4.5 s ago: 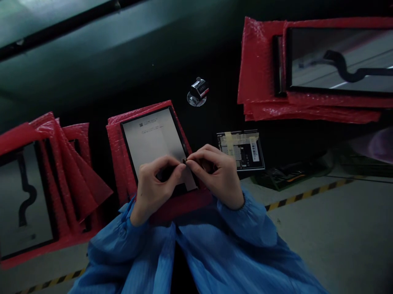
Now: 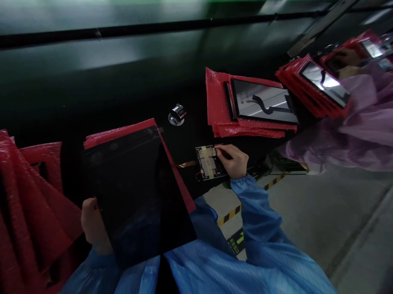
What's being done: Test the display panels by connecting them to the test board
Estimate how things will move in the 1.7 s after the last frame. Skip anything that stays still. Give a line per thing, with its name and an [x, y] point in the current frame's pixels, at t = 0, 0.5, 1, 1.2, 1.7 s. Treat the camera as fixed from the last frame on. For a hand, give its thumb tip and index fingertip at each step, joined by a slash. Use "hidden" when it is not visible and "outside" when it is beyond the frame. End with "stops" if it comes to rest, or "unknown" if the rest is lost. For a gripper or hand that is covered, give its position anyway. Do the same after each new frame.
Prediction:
right hand: [217, 149]/[213, 148] [217, 153]/[212, 149] [158, 195]/[175, 151] [165, 192]/[178, 150] [183, 163]/[179, 148]

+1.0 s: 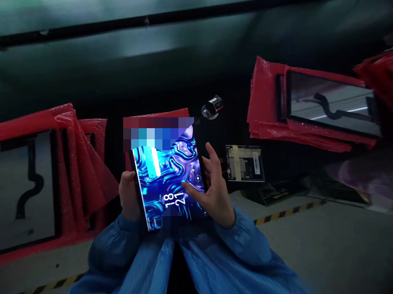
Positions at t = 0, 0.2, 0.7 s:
right hand: [185, 182]/[209, 142] [192, 180]/[213, 141] [218, 155]/[216, 139]

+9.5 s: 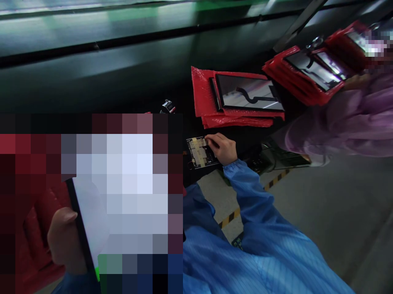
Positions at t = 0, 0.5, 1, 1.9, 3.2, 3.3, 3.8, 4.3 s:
display panel with black ribbon cable: hidden hidden [112, 173] [133, 165] [134, 167] [134, 167] [113, 183] outside
red bubble-wrap sleeve: hidden [143, 173] [143, 173] [143, 173] [143, 173] [143, 173] [118, 185] outside
orange test-board flex cable: hidden [178, 154] [177, 155] [175, 158] [159, 157] [159, 157] [159, 157] [154, 162]
right hand: [208, 139]/[203, 138] [210, 139]/[204, 138] [146, 153]/[140, 153] [162, 162]/[161, 163] [161, 110]/[156, 98] [162, 111]/[157, 99] [164, 161]/[156, 148] [167, 156]/[161, 155]

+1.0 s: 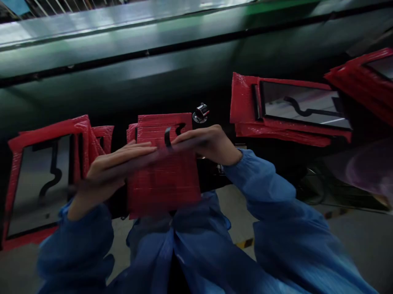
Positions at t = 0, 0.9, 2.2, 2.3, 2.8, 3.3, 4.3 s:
display panel with black ribbon cable: [146, 160] [162, 158] [162, 159] [162, 159] [144, 170] [54, 183] [54, 183]
red bubble-wrap sleeve: [166, 171] [166, 171] [166, 171] [166, 171] [147, 172] [60, 183] [60, 183]
orange test-board flex cable: [203, 158] [201, 159] [187, 155] [187, 155] [187, 155] [182, 159] [194, 152]
right hand: [180, 148]/[174, 147] [190, 160]/[189, 161] [196, 112]/[193, 100] [197, 113]/[195, 101] [190, 160]/[185, 147] [194, 156]/[188, 154] [189, 155]/[187, 159]

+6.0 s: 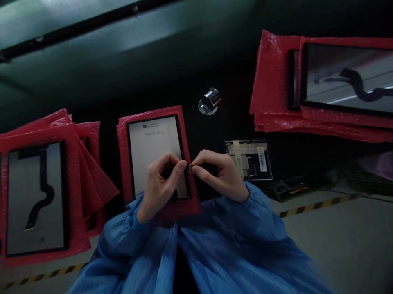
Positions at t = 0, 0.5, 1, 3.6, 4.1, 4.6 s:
display panel with black ribbon cable: [158, 158] [158, 159] [157, 159] hidden [165, 177] [160, 183]
orange test-board flex cable: [203, 168] [204, 169] [203, 169] [210, 160] stops
right hand: [192, 166]/[191, 173] [192, 167]/[192, 174] [191, 168]/[192, 174] [258, 144]/[249, 141] unknown

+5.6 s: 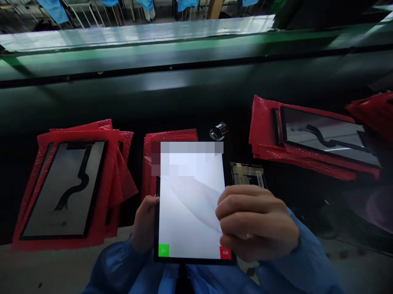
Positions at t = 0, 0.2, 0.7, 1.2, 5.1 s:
display panel with black ribbon cable: [192, 203] [191, 202] [190, 200] [198, 201] [171, 197]
clear protective film: [196, 204] [186, 214] [184, 219] [205, 192] hidden
left hand: [165, 197]/[166, 204] [163, 207]/[160, 212] [162, 208]/[156, 215] [171, 207]/[170, 208] [143, 188]/[143, 181]
right hand: [217, 234]/[224, 235] [246, 269]/[245, 263] [257, 278]/[252, 271] [225, 149]/[210, 149] [257, 170]/[250, 166]

